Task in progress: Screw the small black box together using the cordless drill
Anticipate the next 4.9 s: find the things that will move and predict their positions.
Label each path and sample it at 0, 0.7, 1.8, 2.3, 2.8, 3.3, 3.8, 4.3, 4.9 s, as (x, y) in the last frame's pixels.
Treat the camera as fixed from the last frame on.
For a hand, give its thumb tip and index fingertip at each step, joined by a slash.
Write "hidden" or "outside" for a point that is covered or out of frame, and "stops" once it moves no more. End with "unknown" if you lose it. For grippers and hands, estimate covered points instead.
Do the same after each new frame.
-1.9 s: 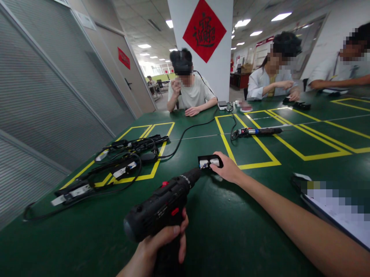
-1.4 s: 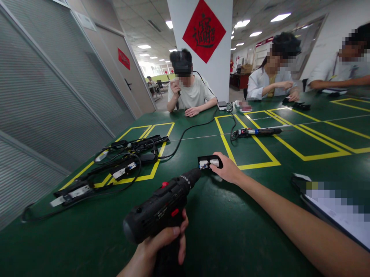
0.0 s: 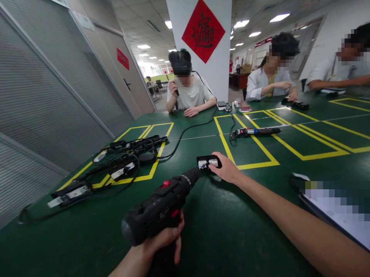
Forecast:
left hand: (178, 225)/(184, 217) (178, 226)/(184, 213) (177, 226)/(184, 218) (177, 226)/(184, 216) (177, 226)/(184, 215) (176, 224)/(186, 206) (177, 226)/(185, 214) stops

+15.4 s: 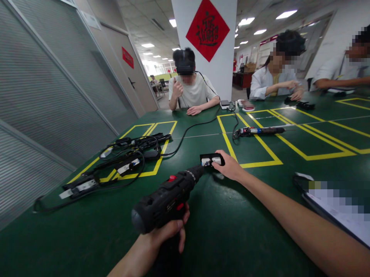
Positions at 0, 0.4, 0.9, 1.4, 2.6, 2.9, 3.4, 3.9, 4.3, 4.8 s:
left hand: (183, 219)/(189, 207) (184, 219)/(190, 207) (184, 219)/(190, 208) (183, 218)/(188, 211) (193, 219)/(195, 215) (197, 221)/(197, 211) (186, 218)/(189, 213) (186, 219)/(189, 214) (185, 218)/(188, 207) (185, 219)/(188, 211)

